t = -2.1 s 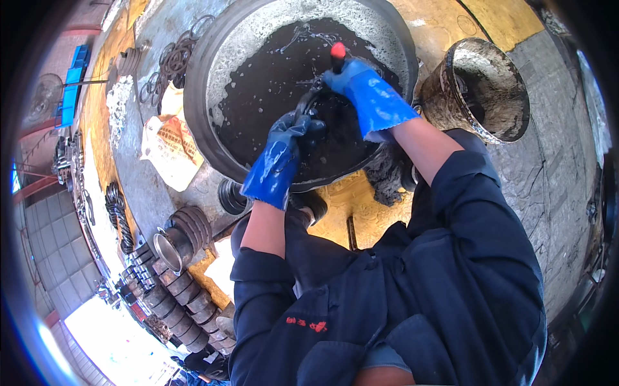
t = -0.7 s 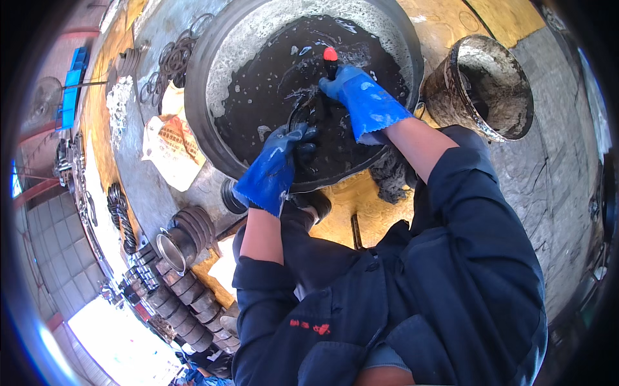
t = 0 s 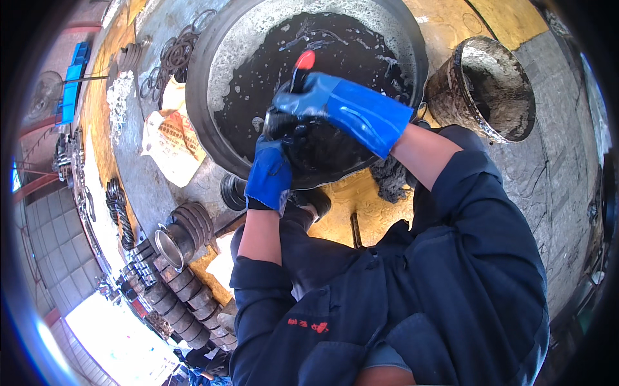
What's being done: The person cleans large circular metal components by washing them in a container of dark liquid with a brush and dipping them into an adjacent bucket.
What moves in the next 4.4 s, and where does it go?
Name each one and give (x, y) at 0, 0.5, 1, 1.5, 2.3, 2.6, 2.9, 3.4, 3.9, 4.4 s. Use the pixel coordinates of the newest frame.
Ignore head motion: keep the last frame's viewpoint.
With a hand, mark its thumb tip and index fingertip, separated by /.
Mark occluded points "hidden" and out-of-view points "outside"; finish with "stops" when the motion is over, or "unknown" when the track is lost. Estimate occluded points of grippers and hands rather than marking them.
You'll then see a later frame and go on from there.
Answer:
brush with red-tipped black handle: (295, 90) (298, 89) (340, 62) (310, 71) (320, 73) (340, 58) (343, 57) (321, 72) (322, 74) (347, 53)
bunch of dark metal rings: (285, 133) (289, 130) (309, 118) (291, 119) (304, 116) (310, 116) (303, 111) (298, 118) (302, 117) (305, 105)
left hand: (299, 134)/(300, 122) (302, 136)/(305, 123) (313, 123)/(317, 118) (288, 131)/(296, 125) (300, 128)/(306, 120) (313, 122)/(318, 117) (296, 121)/(305, 115) (296, 128)/(299, 117) (302, 129)/(305, 121) (304, 119)/(311, 116)
right hand: (288, 94)/(289, 96) (285, 99)/(288, 98) (327, 68)/(339, 68) (294, 80)/(298, 81) (308, 82)/(316, 79) (327, 60)/(336, 59) (326, 59)/(334, 61) (307, 77)/(314, 75) (307, 82)/(315, 80) (333, 53)/(341, 56)

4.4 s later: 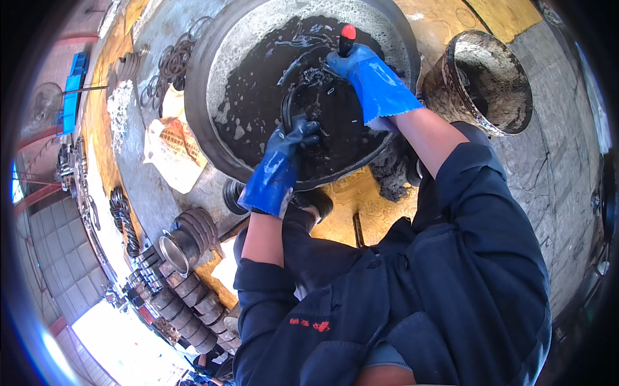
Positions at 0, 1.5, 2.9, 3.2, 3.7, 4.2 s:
brush with red-tipped black handle: (342, 55) (344, 53) (332, 63) (343, 60) (312, 78) (317, 79)
bunch of dark metal rings: (303, 108) (305, 99) (305, 119) (293, 118) (297, 123) (298, 122)
left hand: (302, 122)/(309, 119) (308, 120)/(310, 113) (309, 127)/(313, 121) (293, 126)/(302, 121) (296, 133)/(299, 123) (295, 134)/(301, 127)
right hand: (329, 56)/(337, 58) (330, 55)/(340, 55) (323, 63)/(331, 63) (325, 60)/(337, 61) (297, 84)/(304, 85) (306, 84)/(315, 83)

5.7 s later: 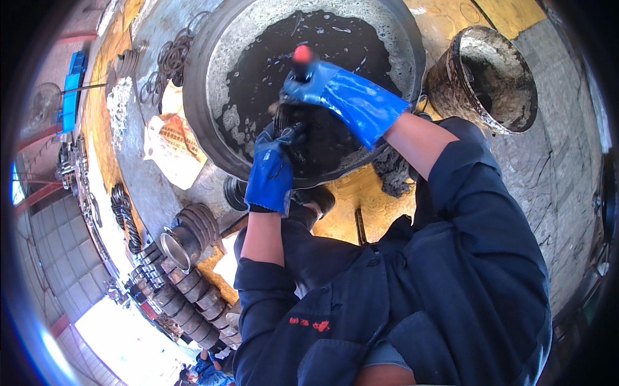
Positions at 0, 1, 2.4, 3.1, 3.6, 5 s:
brush with red-tipped black handle: (297, 80) (287, 92) (328, 57) (284, 93) (333, 51) (325, 64)
bunch of dark metal rings: (288, 124) (281, 136) (292, 118) (282, 135) (303, 111) (300, 118)
right hand: (289, 87)/(295, 83) (276, 101)/(286, 98) (304, 66)/(306, 63) (276, 105)/(282, 99) (320, 56)/(330, 52) (315, 73)/(325, 68)

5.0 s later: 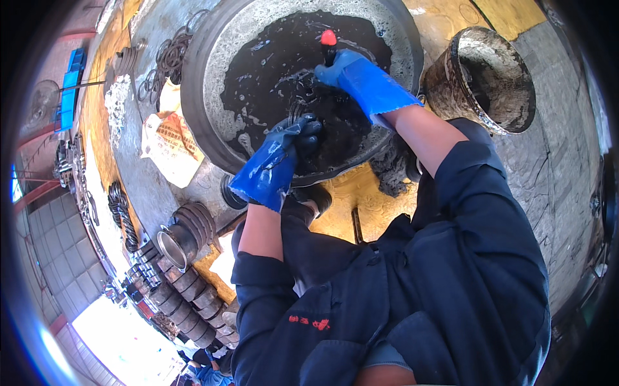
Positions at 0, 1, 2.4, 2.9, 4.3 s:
brush with red-tipped black handle: (328, 61) (304, 69) (298, 74) (308, 65) (288, 87)
bunch of dark metal rings: (302, 114) (286, 121) (285, 123) (293, 112) (282, 131)
left hand: (299, 123)/(306, 118) (291, 132)/(293, 120) (291, 134)/(294, 120) (297, 127)/(301, 117) (292, 130)/(295, 117)
right hand: (317, 70)/(328, 65) (288, 82)/(296, 81) (284, 84)/(291, 84) (295, 75)/(307, 74) (278, 93)/(282, 94)

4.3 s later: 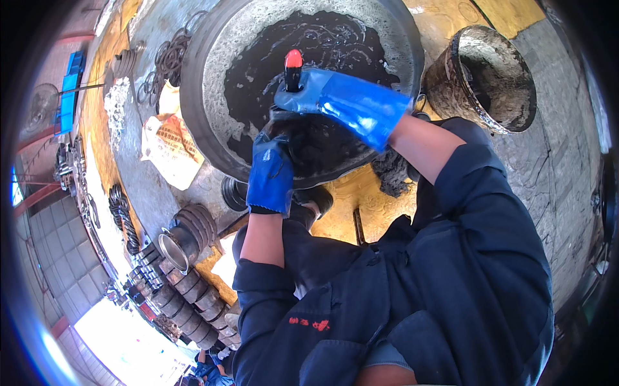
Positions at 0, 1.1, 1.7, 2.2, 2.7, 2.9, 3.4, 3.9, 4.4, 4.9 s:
brush with red-tipped black handle: (291, 87) (301, 75) (311, 73) (347, 41) (298, 83) (316, 62) (330, 63) (338, 45) (329, 61) (321, 68)
bunch of dark metal rings: (284, 131) (291, 127) (292, 120) (306, 93) (286, 129) (296, 115) (302, 114) (296, 111) (301, 110) (300, 114)
left hand: (294, 130)/(298, 117) (296, 132)/(298, 118) (295, 127)/(300, 118) (313, 119)/(313, 110) (293, 129)/(296, 119) (294, 128)/(297, 117) (300, 126)/(306, 120) (295, 115)/(305, 113) (294, 136)/(301, 125) (297, 126)/(300, 115)
right hand: (280, 94)/(285, 94) (289, 86)/(292, 88) (300, 82)/(310, 79) (330, 43)/(339, 42) (287, 89)/(296, 89) (295, 69)/(304, 72) (314, 69)/(325, 68) (320, 46)/(326, 48) (301, 69)/(308, 70) (313, 72)/(326, 68)

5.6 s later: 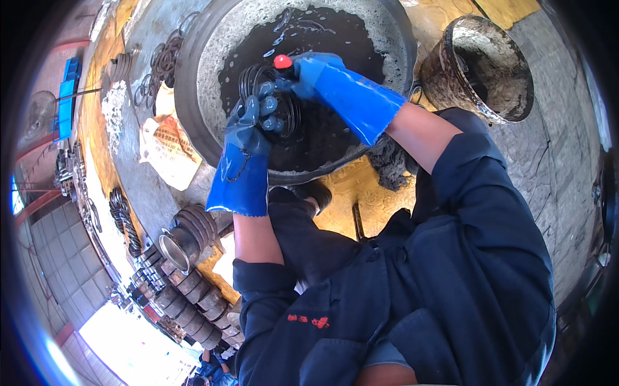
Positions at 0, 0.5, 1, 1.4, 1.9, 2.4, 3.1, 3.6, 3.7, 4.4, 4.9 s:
brush with red-tipped black handle: (291, 76) (300, 91) (305, 82) (359, 94) (366, 98) (359, 98) (352, 100) (354, 96) (359, 94) (385, 89) (386, 89)
bunch of dark metal rings: (269, 98) (273, 96) (276, 105) (267, 122) (281, 143) (278, 142) (276, 143) (219, 142) (172, 156) (213, 198) (241, 184)
left hand: (248, 98)/(264, 86) (260, 100)/(271, 93) (251, 105)/(262, 93) (259, 96)/(279, 85) (271, 132)/(300, 125) (273, 146)/(288, 136) (263, 147)/(278, 138) (187, 150)/(202, 140) (153, 163)/(165, 151) (223, 194)/(227, 193) (251, 186)/(251, 187)
right hand: (279, 85)/(285, 77) (279, 101)/(292, 104) (290, 79)/(286, 65) (349, 95)/(350, 84) (352, 100)/(356, 90) (349, 100)/(351, 90) (345, 102)/(348, 93) (347, 97)/(352, 89) (353, 95)/(358, 87) (374, 95)/(375, 85) (375, 97)/(374, 86)

